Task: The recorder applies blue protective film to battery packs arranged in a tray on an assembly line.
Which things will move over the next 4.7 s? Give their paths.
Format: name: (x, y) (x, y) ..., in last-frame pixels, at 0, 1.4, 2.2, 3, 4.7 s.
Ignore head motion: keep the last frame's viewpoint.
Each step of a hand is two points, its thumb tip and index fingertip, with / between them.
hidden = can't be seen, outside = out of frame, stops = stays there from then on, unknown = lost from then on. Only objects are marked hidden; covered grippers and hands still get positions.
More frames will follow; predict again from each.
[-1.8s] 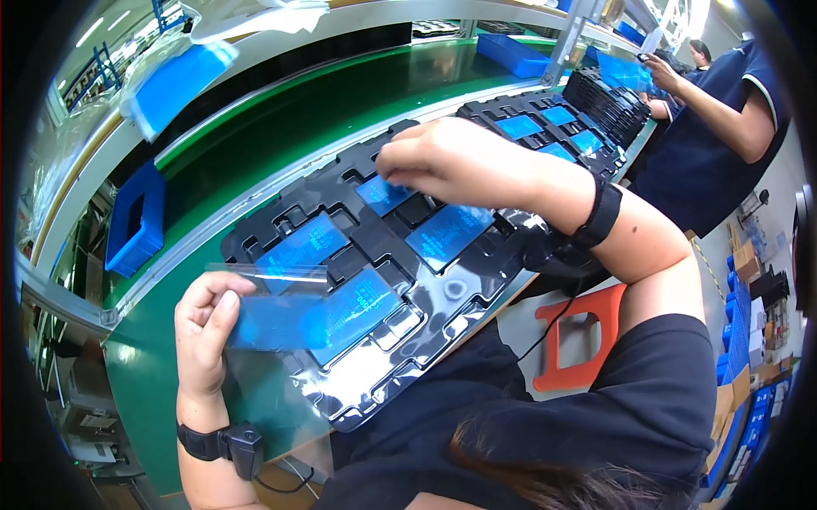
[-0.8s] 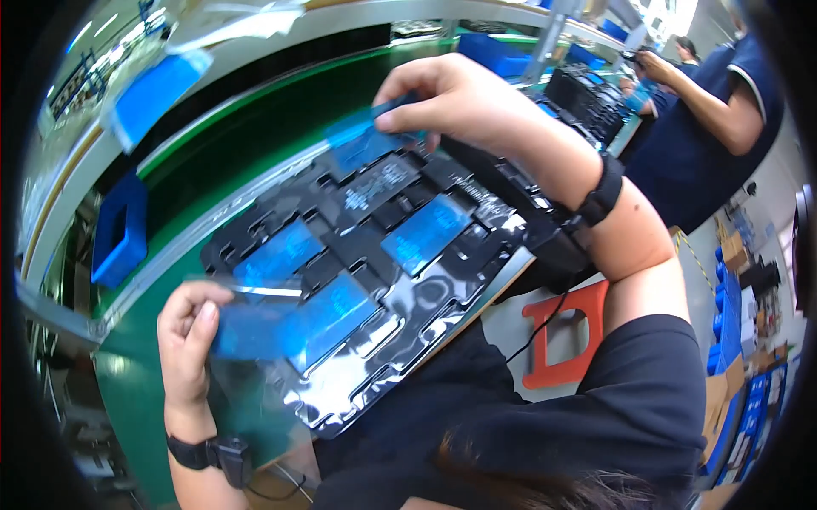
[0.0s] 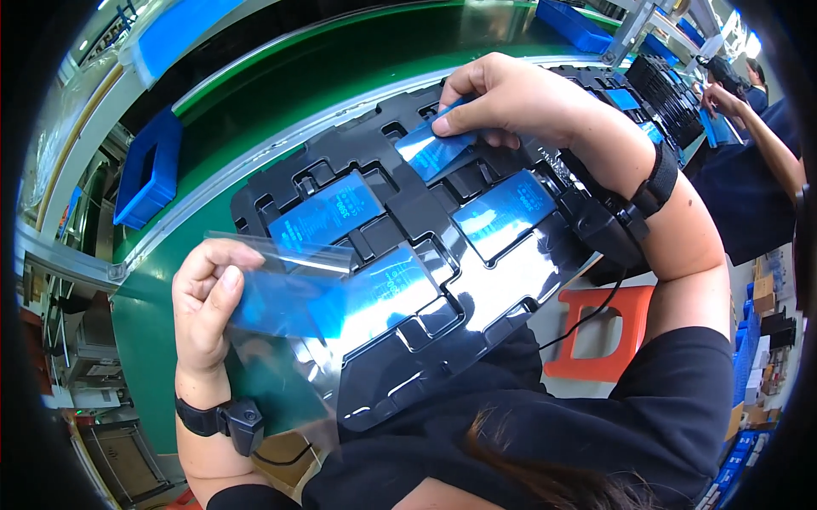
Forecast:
right hand: (438, 130)/(453, 125) (445, 140)/(454, 122) (482, 123)/(478, 95) (503, 136)/(521, 112) (464, 158)/(443, 123)

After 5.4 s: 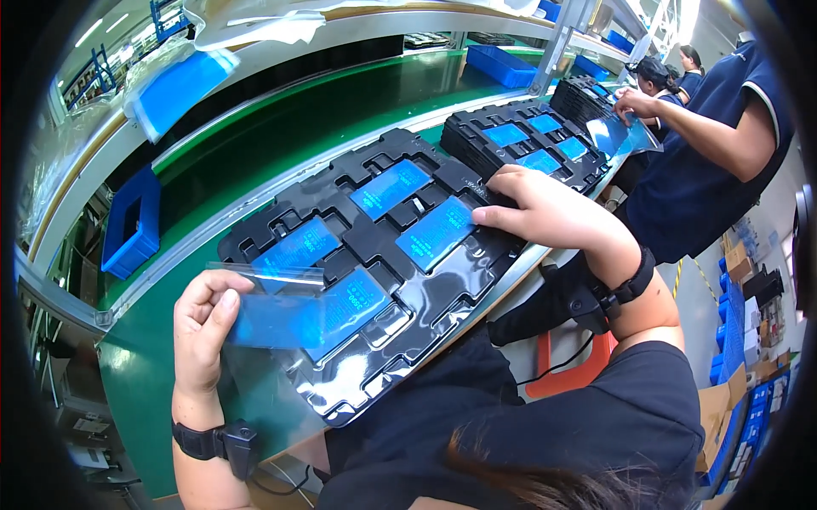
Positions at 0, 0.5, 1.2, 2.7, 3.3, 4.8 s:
black plastic battery tray: (373, 259) (378, 222) (523, 143) hidden (511, 147) (511, 147)
blue protective film: (391, 189) (389, 141) (489, 132) hidden hidden hidden
clear backing sheet: (268, 351) (265, 344) (265, 342) (246, 274) (273, 274) hidden
blue protective film: (274, 321) (269, 319) (268, 320) (219, 236) (237, 198) (304, 114)
left hand: (233, 296)/(243, 287) (223, 294)/(236, 287) (227, 296)/(240, 290) (196, 265)/(195, 227) (224, 254)/(226, 237) outside
right hand: (480, 216)/(497, 199) (542, 151)/(520, 124) (596, 130)/(606, 134) (201, 138)/(213, 130) (250, 173)/(253, 173) (329, 109)/(315, 111)

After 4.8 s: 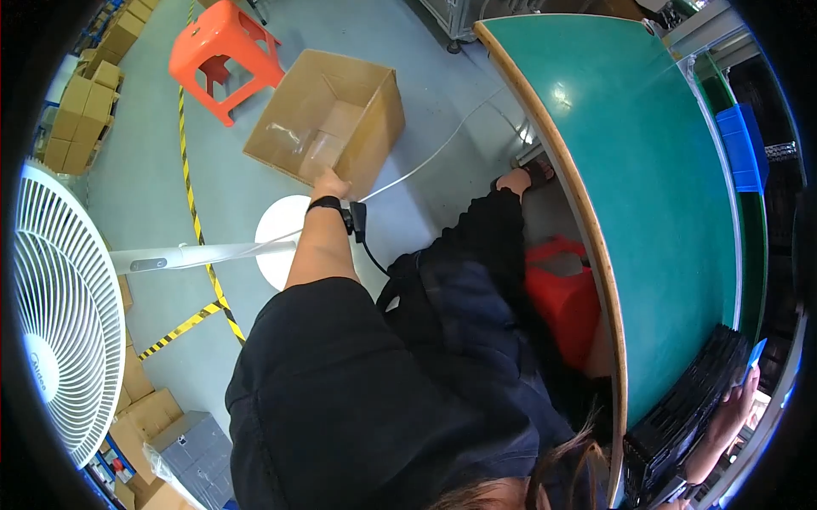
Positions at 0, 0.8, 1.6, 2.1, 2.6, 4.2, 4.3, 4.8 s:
blue protective film: (756, 357) (752, 349) (766, 379) (740, 388) hidden (735, 377) (725, 376) (722, 375)
open cardboard box: (327, 122) (373, 157) (546, 333) (546, 333) (546, 333) (546, 333) hidden hidden
left hand: (345, 176)/(324, 165) (363, 235)/(370, 223) (779, 326)/(761, 332) (749, 352)/(757, 337) (709, 363)/(736, 307) unknown
right hand: (751, 384)/(753, 363) (752, 377)/(754, 356) (741, 393)/(758, 377) (734, 389)/(738, 375) unknown

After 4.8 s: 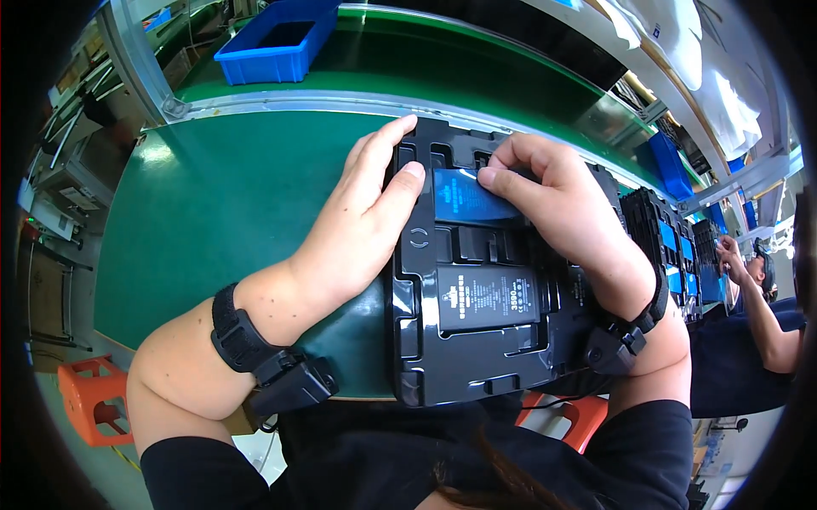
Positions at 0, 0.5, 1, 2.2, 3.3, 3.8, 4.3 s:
left hand: (412, 168)/(413, 123) (411, 169)/(410, 123) (438, 182)/(442, 159) (441, 199)/(450, 172) (453, 208)/(453, 176) (446, 202)/(452, 174) (448, 202)/(453, 168)
right hand: (487, 176)/(497, 182) (484, 179)/(496, 181) (559, 152)/(556, 120) (503, 202)/(493, 184) outside outside outside

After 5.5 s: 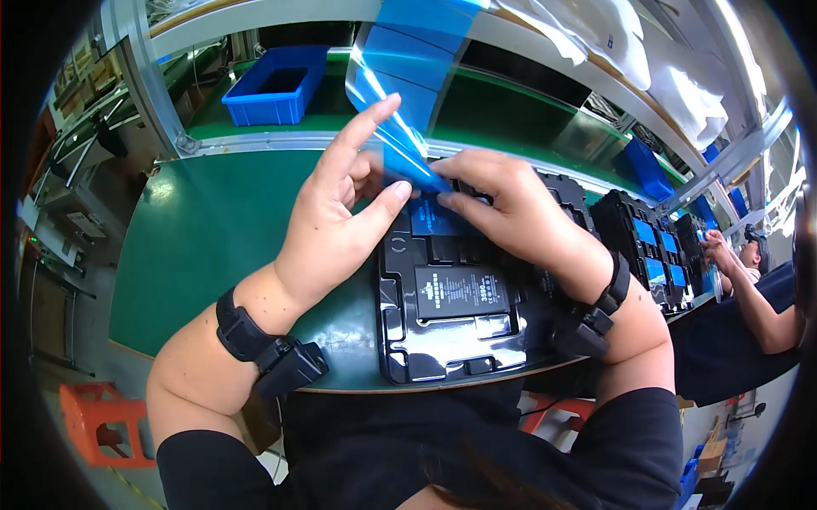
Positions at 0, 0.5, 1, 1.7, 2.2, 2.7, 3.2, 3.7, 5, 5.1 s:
clear sheet of blue films: (402, 89) (421, 164) (405, 147) (409, 174) (411, 176) (410, 171) (408, 170) (407, 172) (413, 176) (413, 176)
blue protective film: hidden (449, 185) (548, 95) (533, 213) (533, 217) stops
left hand: (403, 190)/(389, 102) (412, 204)/(407, 109) (353, 133)/(377, 176) (317, 134)/(388, 188) (311, 136)/(382, 187) (313, 137)/(382, 190) (313, 139)/(381, 185) (319, 141)/(380, 186) (338, 146)/(387, 187) (337, 146)/(388, 186)
right hand: (444, 215)/(430, 169) (453, 193)/(441, 159) (557, 112)/(559, 114) (542, 208)/(550, 210) (544, 212)/(550, 211) (544, 213)/(551, 215) (544, 219)/(555, 211) (566, 201)/(571, 196) (575, 199)/(584, 196) (576, 202)/(583, 197)

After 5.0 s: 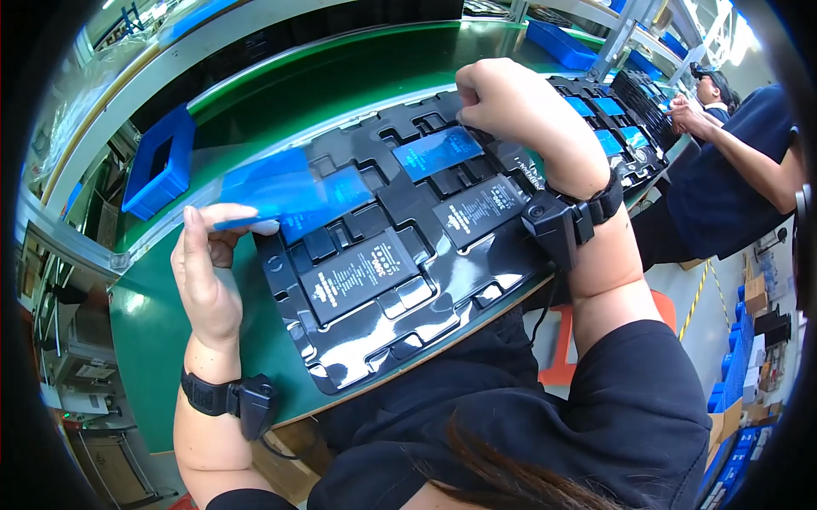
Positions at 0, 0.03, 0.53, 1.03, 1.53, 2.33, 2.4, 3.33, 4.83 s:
clear sheet of blue films: (268, 189) (268, 189) (273, 199) (272, 203) (266, 191) (271, 192) (270, 192) (283, 234) (201, 174)
blue protective film: hidden hidden hidden hidden hidden hidden hidden (282, 294) (307, 174)
left hand: (183, 212)/(252, 213) (183, 212)/(252, 212) (182, 212)/(244, 210) (183, 213)/(245, 211) (188, 211)/(253, 209) (189, 210)/(253, 207) (192, 210)/(256, 206) (221, 220)/(246, 201) (141, 191)/(183, 182)
right hand: (471, 110)/(480, 101) (473, 112)/(480, 103) (462, 114)/(452, 108) (458, 142)/(437, 129) (461, 111)/(431, 118) (469, 129)/(449, 117) (471, 126)/(452, 113) (457, 125)/(435, 112) (322, 151)/(341, 141)

